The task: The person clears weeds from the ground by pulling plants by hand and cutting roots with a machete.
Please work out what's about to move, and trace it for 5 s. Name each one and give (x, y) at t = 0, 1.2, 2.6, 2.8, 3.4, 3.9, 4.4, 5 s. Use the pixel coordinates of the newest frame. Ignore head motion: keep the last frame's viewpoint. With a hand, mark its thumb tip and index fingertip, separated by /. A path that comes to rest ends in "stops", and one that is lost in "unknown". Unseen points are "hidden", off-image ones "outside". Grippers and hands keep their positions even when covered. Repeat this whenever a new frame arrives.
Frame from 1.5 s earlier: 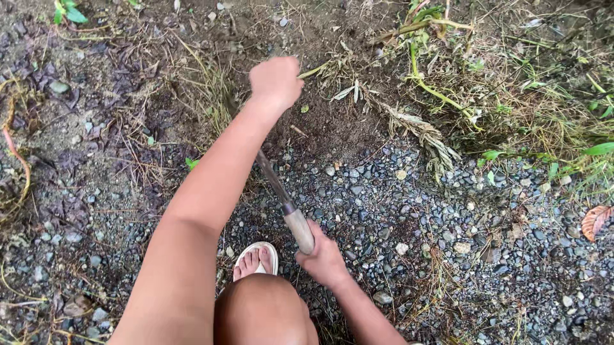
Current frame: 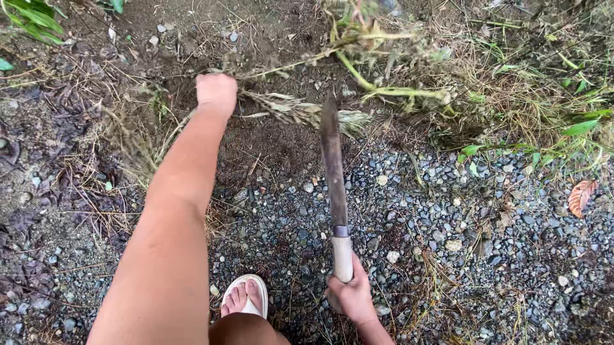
machete with wooden handle: (337, 201) (336, 150) (359, 141) (324, 143) (319, 133) (324, 165) (257, 215) (259, 211)
wilted stalk with grey leaves: (235, 81) (220, 97) (220, 97) (220, 97) (220, 97) hidden hidden hidden
weed with curved green stem: (374, 89) (374, 89) (356, 47) (355, 58) (357, 65) (305, 44) (168, 157) (142, 185)
left hand: (224, 90)/(225, 92) (310, 96)/(315, 98) (302, 9)/(292, 16) (302, 10)/(292, 10) (310, 13)/(294, 14) outside (104, 167)/(95, 177) outside
right hand: (329, 276)/(342, 251) (333, 192)/(334, 189) (329, 192)/(341, 177) (312, 196)/(325, 176) (304, 195)/(318, 180) (319, 221)/(324, 203) (275, 272)/(278, 252) (307, 266)/(311, 240)

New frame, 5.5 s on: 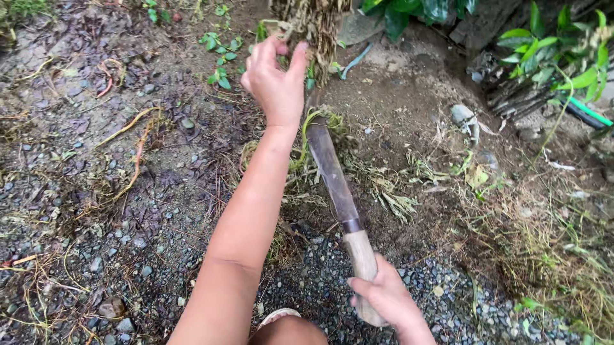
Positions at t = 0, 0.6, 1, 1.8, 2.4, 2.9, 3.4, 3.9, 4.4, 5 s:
machete with wooden handle: (347, 216) (403, 210) (366, 133) (330, 135) (351, 148) (352, 154) (379, 160) (349, 151) (375, 132) (316, 145)
weed with curved green stem: (305, 144) (309, 164) stops
tall dried plant with reddish-green stalk: (312, 29) (312, 29) (312, 29) (135, 30) (226, 99) (241, 216) (323, 212) (321, 212) (321, 212) (309, 222)
leafy green sprig: (265, 52) (265, 52) (265, 52) (335, 43) (291, 53) (291, 68) (291, 68) (291, 68) (291, 68) (286, 56)
left hand: (303, 46)/(288, 43) (274, 82)/(272, 82) (269, 134)/(268, 132) (300, 159)/(300, 158) (312, 172)/(313, 173) (345, 221)/(340, 223) (347, 235)/(341, 232) (281, 184)/(274, 190) (295, 156)/(294, 157) (296, 144)/(296, 144)
right hand: (349, 281)/(354, 260) (401, 265)/(408, 252) (336, 152)/(338, 155) (328, 175)/(330, 165) (337, 178)/(340, 171) (352, 202)/(357, 191) (413, 227)/(411, 198) (363, 212)/(368, 191) (349, 166)/(352, 160) (316, 182)/(319, 172)

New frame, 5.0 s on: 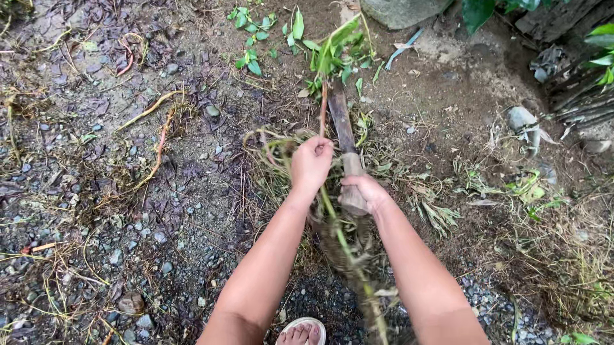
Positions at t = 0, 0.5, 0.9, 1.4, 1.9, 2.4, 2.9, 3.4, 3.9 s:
machete with wooden handle: (346, 144) (418, 144) (386, 140) (377, 147) (304, 160) (365, 156) (388, 246) outside outside
tall dried plant with reddish-green stalk: (338, 230) (321, 235) (321, 235) (321, 235) (315, 243) (306, 211) stops
leafy green sprig: (338, 50) (326, 57) (326, 57) (326, 57) (296, 64) (299, 78) stops
left hand: (330, 145)/(328, 145) (335, 144)/(335, 142) (342, 146)/(342, 143) (351, 149)/(350, 145) (370, 154)/(370, 149) (379, 161)/(379, 157) (477, 200)/(476, 198) (446, 254)/(439, 249) (460, 268)/(448, 263)
right hand: (344, 184)/(347, 173) (385, 172)/(394, 171) (361, 183)/(367, 171) (351, 173)/(353, 169) (336, 166)/(331, 173) (357, 226)/(363, 209) (396, 312)/(406, 287) outside outside

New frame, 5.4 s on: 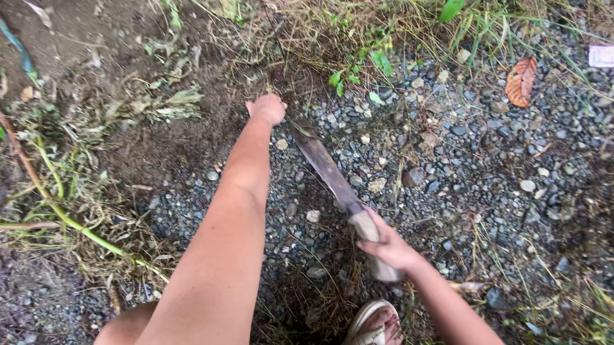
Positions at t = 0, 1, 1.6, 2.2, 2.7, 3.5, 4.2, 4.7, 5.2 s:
machete with wooden handle: (345, 199) (371, 198) (328, 163) (312, 184) (317, 192) (296, 178) (293, 167) (271, 151) (278, 153)
thin green twig: (296, 125) (264, 117) (184, 103) hidden hidden hidden hidden hidden hidden
clump of grass and small weeds: hidden hidden hidden (143, 18) (143, 18) (143, 18) (143, 18) (180, 26) outside
left hand: (285, 105)/(278, 111) (240, 96)/(238, 100) (174, 51)/(180, 64) (110, 173)/(84, 190) (246, 114)/(237, 110) (234, 81)/(228, 77) (239, 89)/(226, 79) (228, 53)/(225, 51) (245, 22)/(208, 17)
right hand: (359, 248)/(362, 205) (393, 248)/(391, 202) (346, 196)/(336, 168) (327, 219)/(328, 180) (333, 235)/(339, 202) (309, 218)/(316, 188) (302, 213)/(312, 177) (280, 200)/(291, 166) (278, 200)/(293, 166)

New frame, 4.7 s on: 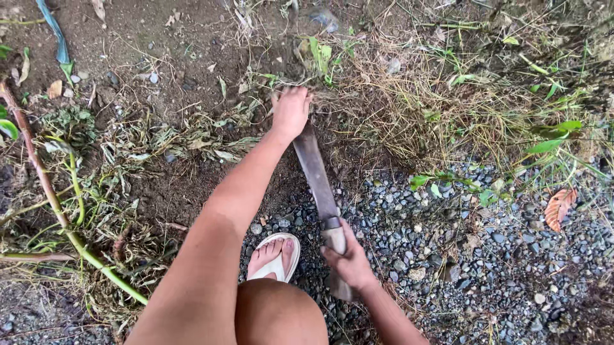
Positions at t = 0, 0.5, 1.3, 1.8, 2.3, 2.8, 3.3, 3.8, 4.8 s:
machete with wooden handle: (324, 201) (333, 206) (273, 140) (275, 152) (318, 234) (337, 288) (332, 274) (358, 299) (334, 254)
clump of grass and small weeds: (293, 79) (327, 54) outside (236, 27) (297, 105) (319, 141) (349, 166) (354, 152) (392, 146)
left hand: (307, 98)/(304, 95) (340, 81)/(307, 68) (268, 39)/(224, 8) (231, 41)/(240, 40) (310, 116)/(297, 93) (312, 127)/(305, 125) (345, 149)/(354, 139) (342, 136)/(345, 129) (374, 174)/(383, 127)
right hand: (324, 254)/(340, 220) (325, 254)/(344, 222) (271, 185)/(284, 152) (275, 197)/(291, 164) (315, 289)/(332, 254) outside/(351, 317) (321, 333)/(341, 301) outside/(366, 327) (315, 298)/(339, 276)

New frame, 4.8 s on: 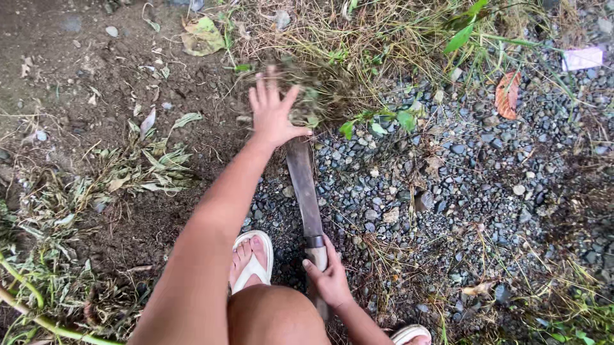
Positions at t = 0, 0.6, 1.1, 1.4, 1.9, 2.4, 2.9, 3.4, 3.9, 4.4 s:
machete with wooden handle: (310, 220) (334, 221) (295, 192) (296, 196) (306, 189) (300, 173) (306, 165) (277, 132) (291, 150) (209, 106)
clump of grass and small weeds: (297, 91) (315, 90) (233, 30) (272, 34) outside (289, 17) outside outside outside outside
left hand: (312, 131)/(302, 83) (302, 96)/(306, 77) (258, 52)/(226, 29) (269, 51)/(265, 26) outside (294, 45)/(297, 14) outside outside (229, 16)/outside outside
right hand: (306, 266)/(322, 238) (329, 269)/(348, 240) (296, 236)/(310, 206) (298, 249)/(315, 218) (305, 245)/(325, 212) (292, 226)/(312, 200) (300, 216)/(321, 187) (276, 166)/(291, 148) (288, 186)/(301, 162) (213, 134)/(225, 107)

